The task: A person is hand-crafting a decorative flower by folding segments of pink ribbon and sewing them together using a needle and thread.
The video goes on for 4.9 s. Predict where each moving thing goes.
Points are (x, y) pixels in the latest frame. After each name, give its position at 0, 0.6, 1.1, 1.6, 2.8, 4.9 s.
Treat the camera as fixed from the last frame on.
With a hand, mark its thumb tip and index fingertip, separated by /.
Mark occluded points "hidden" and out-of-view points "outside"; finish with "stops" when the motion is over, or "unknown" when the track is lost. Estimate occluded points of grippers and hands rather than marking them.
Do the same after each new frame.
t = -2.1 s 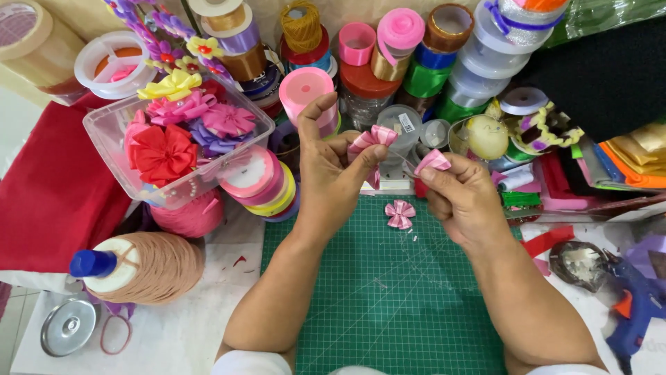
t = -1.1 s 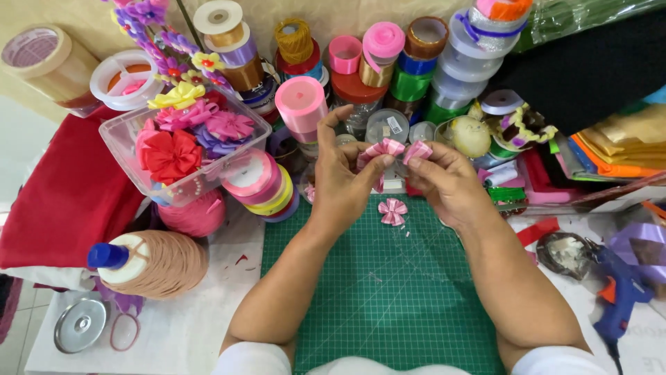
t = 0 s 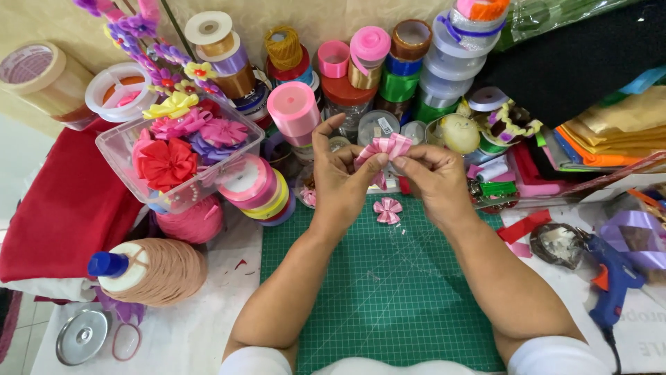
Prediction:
large pink striped ribbon flower: (382, 152) (386, 152) (387, 151) (384, 162) (386, 162) (349, 150)
left hand: (385, 156)/(342, 118) (388, 156)/(348, 127) (386, 154)/(358, 136) (387, 169)/(356, 117) (390, 162)/(353, 118) (358, 154)/(322, 110)
right hand: (395, 157)/(395, 156) (400, 159)/(401, 164) (394, 156)/(392, 159) (388, 166)/(388, 160) (394, 160)/(398, 154) (560, 215)/(545, 192)

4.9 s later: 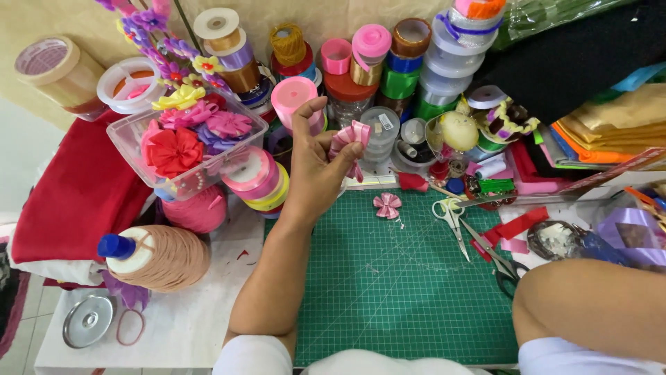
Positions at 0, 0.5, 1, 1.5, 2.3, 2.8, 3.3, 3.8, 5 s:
large pink striped ribbon flower: (351, 142) (365, 151) (373, 149) (379, 150) (366, 141) (367, 142) (378, 151) (385, 158) (376, 160)
left hand: (360, 146)/(326, 103) (368, 152)/(329, 106) (375, 151)/(341, 108) (383, 151)/(344, 108) (369, 143)/(334, 113) (375, 143)/(335, 111) (381, 147)/(347, 115) (387, 160)/(355, 115) (371, 159)/(345, 107)
right hand: (547, 194)/(532, 171) (370, 170)/(375, 152) (389, 155)/(386, 155) (385, 152)/(384, 153) (368, 168)/(380, 148) (378, 164)/(380, 155) (392, 153)/(391, 150) (394, 154)/(392, 152) (401, 150)/(395, 150)

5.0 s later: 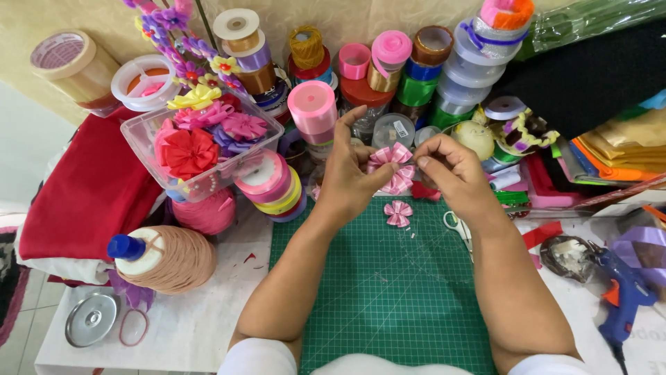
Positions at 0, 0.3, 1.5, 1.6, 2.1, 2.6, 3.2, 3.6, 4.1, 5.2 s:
large pink striped ribbon flower: (392, 168) (396, 172) (403, 167) (404, 164) (405, 167) (410, 174) (403, 164) (393, 161) (384, 158) (374, 154)
sewing needle with thread: (409, 160) hidden hidden hidden hidden hidden hidden (421, 163) (421, 166) (601, 121)
left hand: (388, 167)/(362, 112) (395, 171)/(371, 115) (402, 171)/(360, 97) (400, 170)/(364, 102) (405, 167)/(374, 107) (407, 172)/(384, 105) (400, 166)/(363, 101) (389, 162)/(345, 97) (381, 159)/(335, 98) (377, 153)/(333, 94)
right hand: (418, 158)/(412, 158) (412, 172)/(410, 168) (413, 162)/(413, 162) (414, 161)/(415, 161) (416, 166)/(417, 170) (423, 160)/(423, 160) (427, 160)/(427, 158) (429, 164)/(427, 161) (435, 167)/(431, 167) (579, 123)/(587, 127)

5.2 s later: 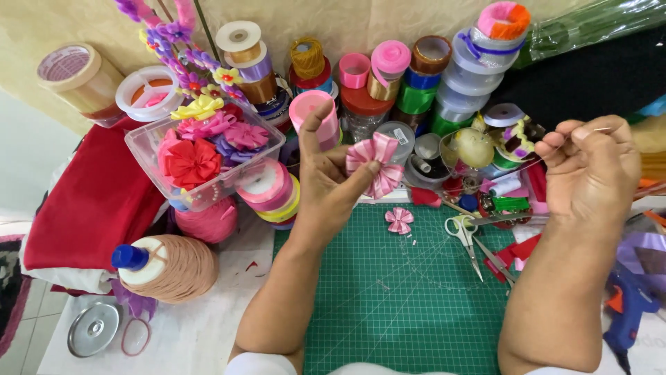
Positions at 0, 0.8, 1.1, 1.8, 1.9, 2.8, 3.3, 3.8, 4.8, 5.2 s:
large pink striped ribbon flower: (375, 165) (401, 181) (406, 184) (410, 184) (409, 184) (407, 189) (411, 192) (418, 197) (410, 189) (412, 189)
sewing needle with thread: (598, 130) hidden hidden (422, 184) (421, 184) (418, 189) hidden hidden hidden hidden
left hand: (377, 163)/(334, 107) (405, 179)/(367, 117) (410, 183)/(369, 121) (415, 182)/(373, 125) (415, 182)/(373, 126) (411, 189)/(373, 123) (412, 195)/(383, 129) (413, 198)/(391, 132) (405, 189)/(376, 127) (408, 189)/(378, 127)
right hand: (577, 133)/(584, 136) (429, 190)/(417, 183) (418, 192)/(418, 183) (426, 185)/(429, 181) (426, 185)/(431, 183) (422, 190)/(418, 188) (426, 199)/(427, 185) (427, 190)/(425, 185) (430, 189)/(427, 183) (425, 185)/(424, 181)

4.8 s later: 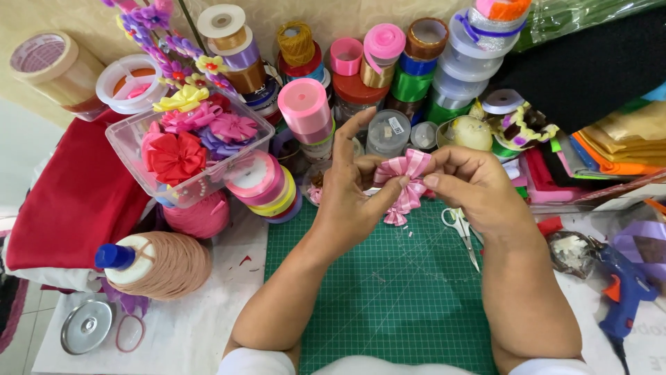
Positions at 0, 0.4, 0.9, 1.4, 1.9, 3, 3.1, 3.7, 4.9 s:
large pink striped ribbon flower: (405, 179) (407, 180) (405, 169) (405, 171) (401, 170) (375, 161) (369, 157) (353, 153) (342, 152)
left hand: (399, 180)/(368, 115) (402, 180)/(370, 115) (403, 173)/(358, 108) (406, 172)/(359, 108) (401, 173)/(361, 111) (374, 159)/(333, 101) (373, 155)/(334, 100) (359, 153)/(313, 99) (345, 150)/(299, 94)
right hand: (425, 179)/(422, 173) (420, 175)/(420, 170) (411, 167)/(416, 161) (415, 171)/(416, 165) (408, 168)/(415, 160) (445, 162)/(436, 137) (475, 142)/(452, 130) (423, 182)/(411, 176) unknown

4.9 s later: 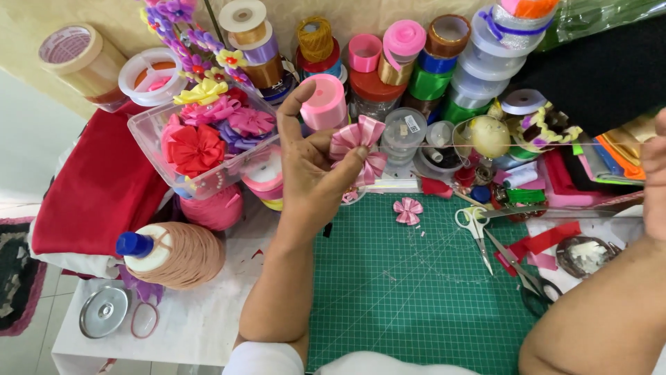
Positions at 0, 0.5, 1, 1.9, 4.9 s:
large pink striped ribbon flower: (359, 150) (412, 173) (420, 179) (422, 180) (373, 146)
left hand: (362, 148)/(318, 91) (416, 171)/(386, 109) (425, 176)/(398, 113) (426, 177)/(400, 115) (377, 142)/(334, 89)

